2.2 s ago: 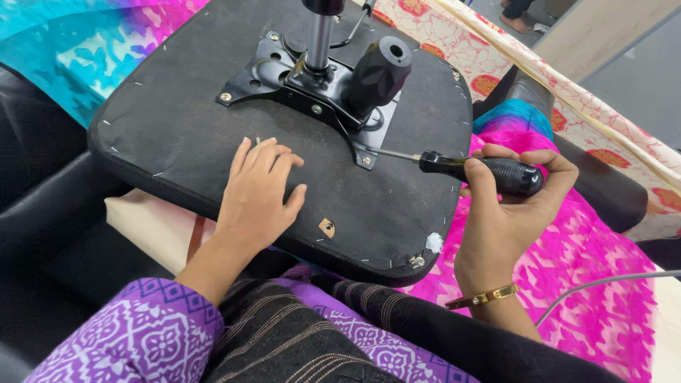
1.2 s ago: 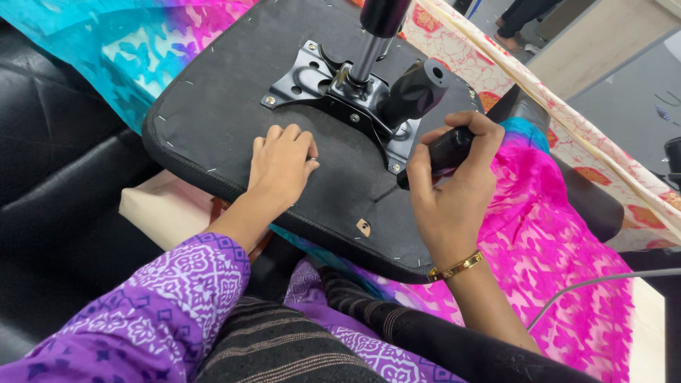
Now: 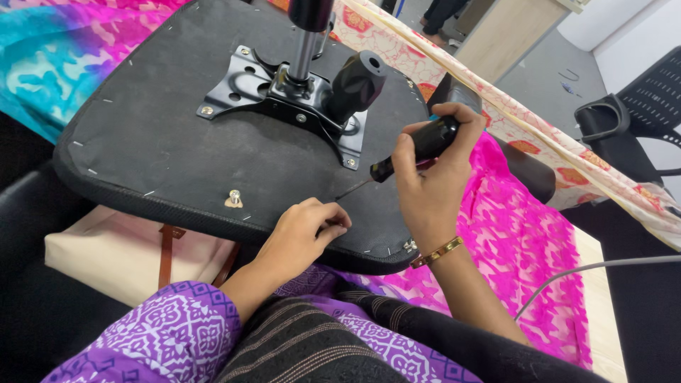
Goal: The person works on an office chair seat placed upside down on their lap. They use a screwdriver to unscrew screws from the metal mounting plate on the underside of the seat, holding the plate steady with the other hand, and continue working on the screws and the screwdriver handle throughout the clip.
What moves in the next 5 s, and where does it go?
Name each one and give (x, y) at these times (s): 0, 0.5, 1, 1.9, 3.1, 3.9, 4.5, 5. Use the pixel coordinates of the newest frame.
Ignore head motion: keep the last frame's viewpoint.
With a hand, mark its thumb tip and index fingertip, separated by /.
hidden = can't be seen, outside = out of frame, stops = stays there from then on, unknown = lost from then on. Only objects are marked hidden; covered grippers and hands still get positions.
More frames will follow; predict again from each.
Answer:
black-handled screwdriver: (415, 149) (416, 153) (407, 152) (417, 151) (406, 166) (407, 166) (402, 169) (402, 174)
left hand: (343, 228)/(345, 224) (339, 217)/(341, 215) (336, 223)/(346, 211) (335, 220)/(343, 215) (344, 222)/(351, 216) (340, 224)/(345, 217) (341, 215)/(339, 213) (347, 225)/(339, 209)
right hand: (405, 135)/(442, 111) (404, 140)/(446, 115) (393, 145)/(426, 119) (404, 143)/(438, 116) (391, 159)/(425, 133) (395, 156)/(432, 132) (386, 164)/(422, 132) (410, 147)/(458, 101)

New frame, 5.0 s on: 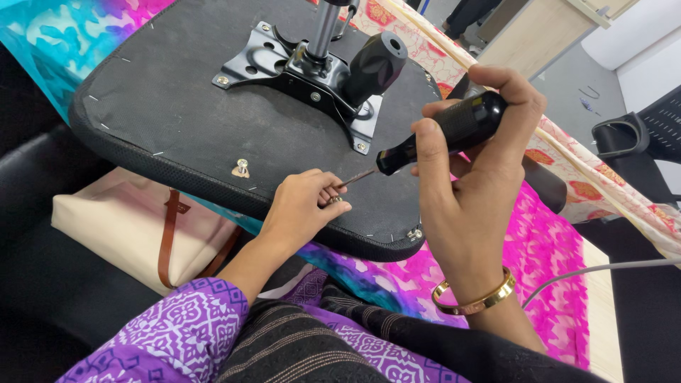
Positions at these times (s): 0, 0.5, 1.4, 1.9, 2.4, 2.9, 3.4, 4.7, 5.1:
black-handled screwdriver: (415, 146) (410, 143) (388, 136) (388, 135) (384, 147) (400, 156) (398, 141) (396, 149) (399, 153)
right hand: (427, 119)/(482, 70) (401, 135)/(438, 89) (364, 131)/(406, 75) (401, 123)/(427, 52) (397, 117)/(415, 86) (410, 114)/(471, 82) (424, 125)/(455, 70) (410, 105)/(439, 89) (409, 107)/(454, 105)

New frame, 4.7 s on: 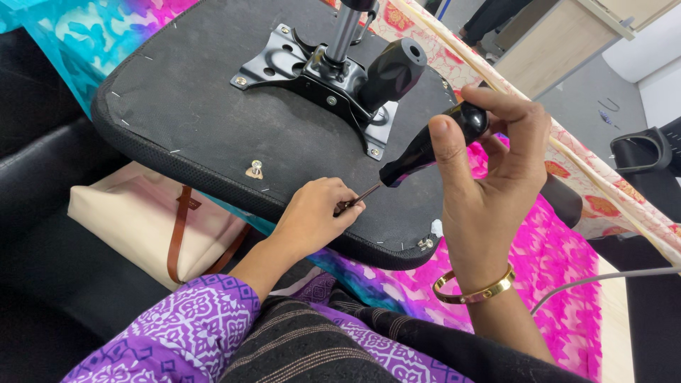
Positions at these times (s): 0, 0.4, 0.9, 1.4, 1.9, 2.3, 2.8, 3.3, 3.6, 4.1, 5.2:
black-handled screwdriver: (417, 156) (419, 160) (426, 165) (423, 152) (423, 156) (418, 163) (415, 161) (428, 172) (430, 158) stops
left hand: (362, 207)/(353, 208) (362, 207)/(354, 207) (366, 207)/(360, 202) (367, 202)/(360, 200) (369, 208)/(363, 188) (369, 206)/(355, 197) (371, 204)/(364, 195) (369, 206)/(360, 205) (372, 204)/(364, 199) (364, 211)/(363, 203) (361, 217)/(358, 202)
right hand: (434, 113)/(464, 97) (432, 114)/(479, 114) (471, 161)/(515, 88) (448, 132)/(490, 102) (453, 130)/(498, 119) (443, 141)/(483, 102) (431, 138)/(489, 115) (461, 165)/(492, 102) (453, 151)/(500, 94) (467, 151)/(495, 100) (470, 147)/(484, 97)

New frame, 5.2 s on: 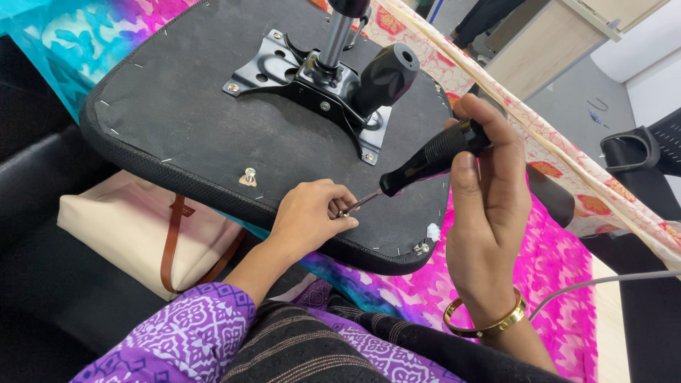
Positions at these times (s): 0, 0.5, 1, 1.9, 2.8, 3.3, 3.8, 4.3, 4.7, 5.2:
left hand: (355, 225)/(352, 210) (356, 223)/(346, 216) (357, 220)/(343, 216) (359, 218)/(346, 212) (362, 217)/(352, 212) (362, 215)/(349, 216) (362, 216)/(348, 214) (366, 216)/(350, 215) stops
right hand: (461, 157)/(474, 107) (449, 152)/(466, 102) (465, 147)/(469, 121) (440, 149)/(463, 128) (441, 151)/(497, 143) (468, 165)/(506, 89) (464, 166)/(479, 98) (459, 143)/(486, 97) (445, 154)/(490, 128) (459, 143)/(480, 115)

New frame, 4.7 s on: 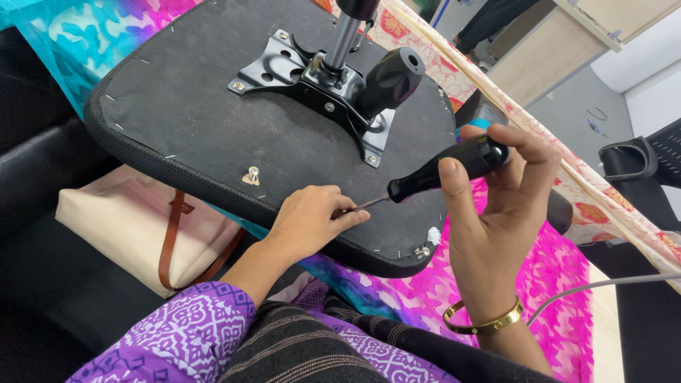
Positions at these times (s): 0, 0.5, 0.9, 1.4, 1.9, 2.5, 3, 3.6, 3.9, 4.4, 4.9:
black-handled screwdriver: (426, 178) (422, 171) (420, 169) (423, 177) (416, 171) (421, 173) (448, 166) (444, 159) (451, 153) (453, 164) (450, 165)
left hand: (367, 217)/(350, 217) (368, 218)/(350, 216) (368, 216)/(350, 215) (367, 220)/(349, 220) (365, 217)/(347, 219) (414, 198)/(401, 144) (445, 198)/(463, 97) (439, 179)/(453, 110) (451, 177)/(466, 110) (434, 176)/(465, 112) (429, 180)/(463, 126)
right hand: (449, 160)/(494, 135) (462, 149)/(484, 123) (487, 161)/(493, 129) (476, 163)/(495, 123) (449, 153)/(479, 131) (458, 156)/(484, 133) (470, 175)/(486, 135) (468, 175)/(490, 145) (450, 165)/(482, 135) (469, 176)/(478, 142) (453, 180)/(487, 154)

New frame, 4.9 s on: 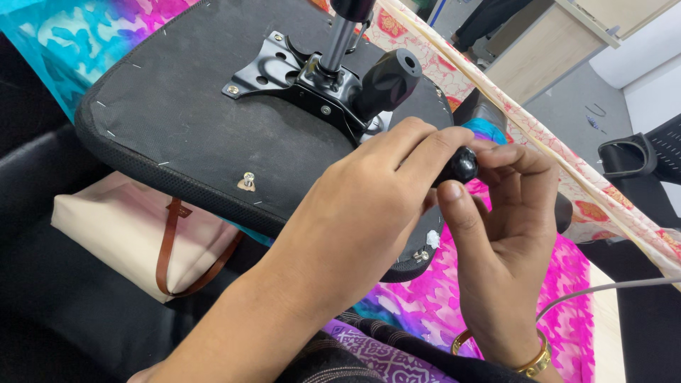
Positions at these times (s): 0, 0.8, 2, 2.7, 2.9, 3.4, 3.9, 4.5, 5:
black-handled screwdriver: (450, 170) (446, 167) (444, 180) (444, 187) (444, 181) (436, 178) (437, 184) (437, 179) (433, 173)
left hand: (428, 186)/(463, 130) (421, 176)/(464, 114) (439, 202)/(453, 124) (434, 213)/(464, 86) (431, 211)/(469, 96) (422, 209)/(455, 89) (424, 208)/(451, 82) (418, 209)/(445, 86) (440, 197)/(456, 97)
right hand: (452, 185)/(488, 158) (455, 190)/(477, 143) (457, 198)/(481, 154) (445, 209)/(458, 155) (420, 192)/(470, 154) (425, 199)/(461, 156) (435, 211)/(456, 163) (425, 193)/(458, 151) (467, 190)/(475, 146)

